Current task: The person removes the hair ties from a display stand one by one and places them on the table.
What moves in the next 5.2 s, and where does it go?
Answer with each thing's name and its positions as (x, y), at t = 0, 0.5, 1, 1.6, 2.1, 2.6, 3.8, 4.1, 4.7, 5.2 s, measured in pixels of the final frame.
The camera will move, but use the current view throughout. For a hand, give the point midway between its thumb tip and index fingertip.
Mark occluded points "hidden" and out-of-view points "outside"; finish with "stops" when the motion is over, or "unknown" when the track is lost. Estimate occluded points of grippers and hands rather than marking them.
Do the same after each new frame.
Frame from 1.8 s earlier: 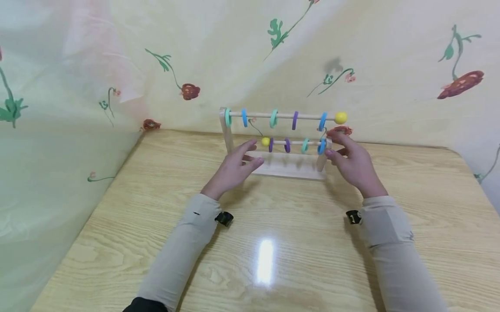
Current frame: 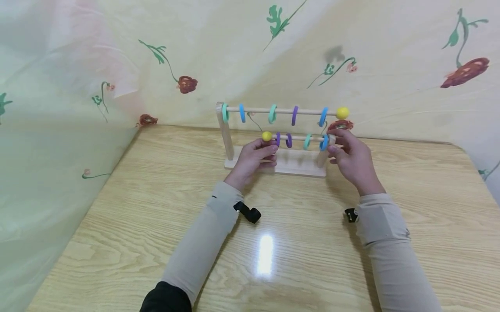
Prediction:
purple hair tie: (278, 140) (279, 137) (278, 139) (273, 142) (260, 132) (255, 131) (277, 165) (288, 178) (305, 188) (307, 188)
left hand: (285, 146) (288, 143) (288, 146) (279, 149) (268, 139) (260, 136) (281, 170) (292, 182) (309, 187) (312, 184)

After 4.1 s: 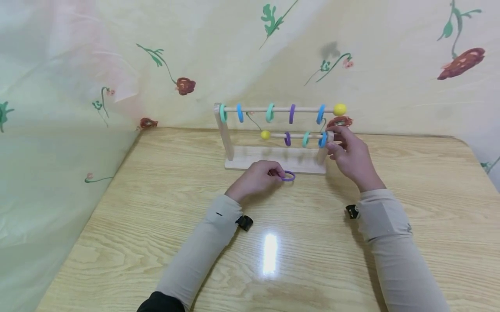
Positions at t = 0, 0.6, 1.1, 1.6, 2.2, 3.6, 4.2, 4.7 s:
purple hair tie: (287, 176) (304, 185) stops
purple hair tie: (287, 139) (287, 139) (287, 139) (287, 139) (287, 139) (275, 137) (257, 136) (251, 137)
left hand: (290, 180) (308, 185) (311, 182) (294, 144) (298, 144) (288, 141) (273, 138) (259, 141)

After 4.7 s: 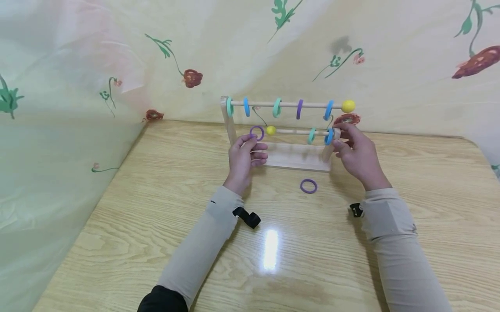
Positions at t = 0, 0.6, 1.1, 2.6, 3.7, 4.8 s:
purple hair tie: (257, 133) (262, 138) (272, 145) (290, 184) stops
left hand: (265, 137) (271, 141) (281, 152) (296, 186) (317, 144) (321, 141)

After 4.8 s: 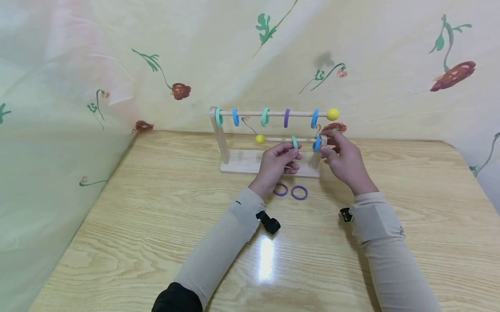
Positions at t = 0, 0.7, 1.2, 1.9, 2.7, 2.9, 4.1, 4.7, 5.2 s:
mint green hair tie: (295, 143) (289, 142) (274, 141) (259, 139) (250, 145) (249, 147) (257, 183) (258, 190) (264, 183)
left hand: (308, 147) (300, 148) (286, 147) (271, 142) (260, 150) (259, 151) (264, 182) (268, 189) (272, 186)

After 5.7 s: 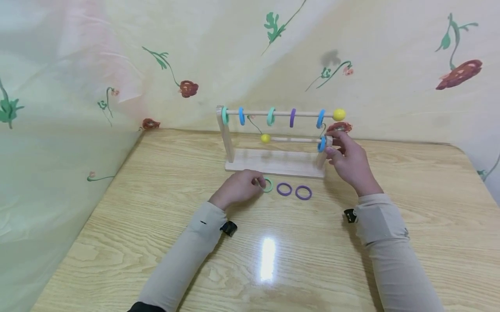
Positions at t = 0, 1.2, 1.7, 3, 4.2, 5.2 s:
blue hair tie: (322, 145) (322, 145) (323, 144) (294, 140) (260, 138) (253, 158)
left hand: (272, 188) (308, 156) (331, 150) (303, 145) (271, 143) (256, 160)

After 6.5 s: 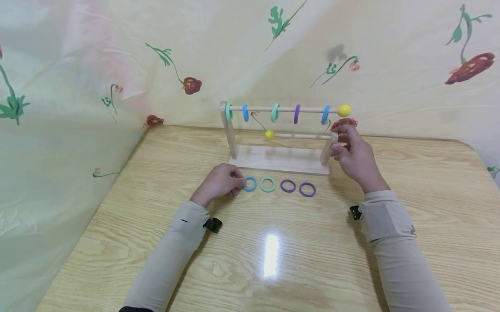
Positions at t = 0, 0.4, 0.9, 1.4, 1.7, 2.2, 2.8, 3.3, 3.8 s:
left hand: (252, 183) (252, 181) (249, 162) (242, 124) stops

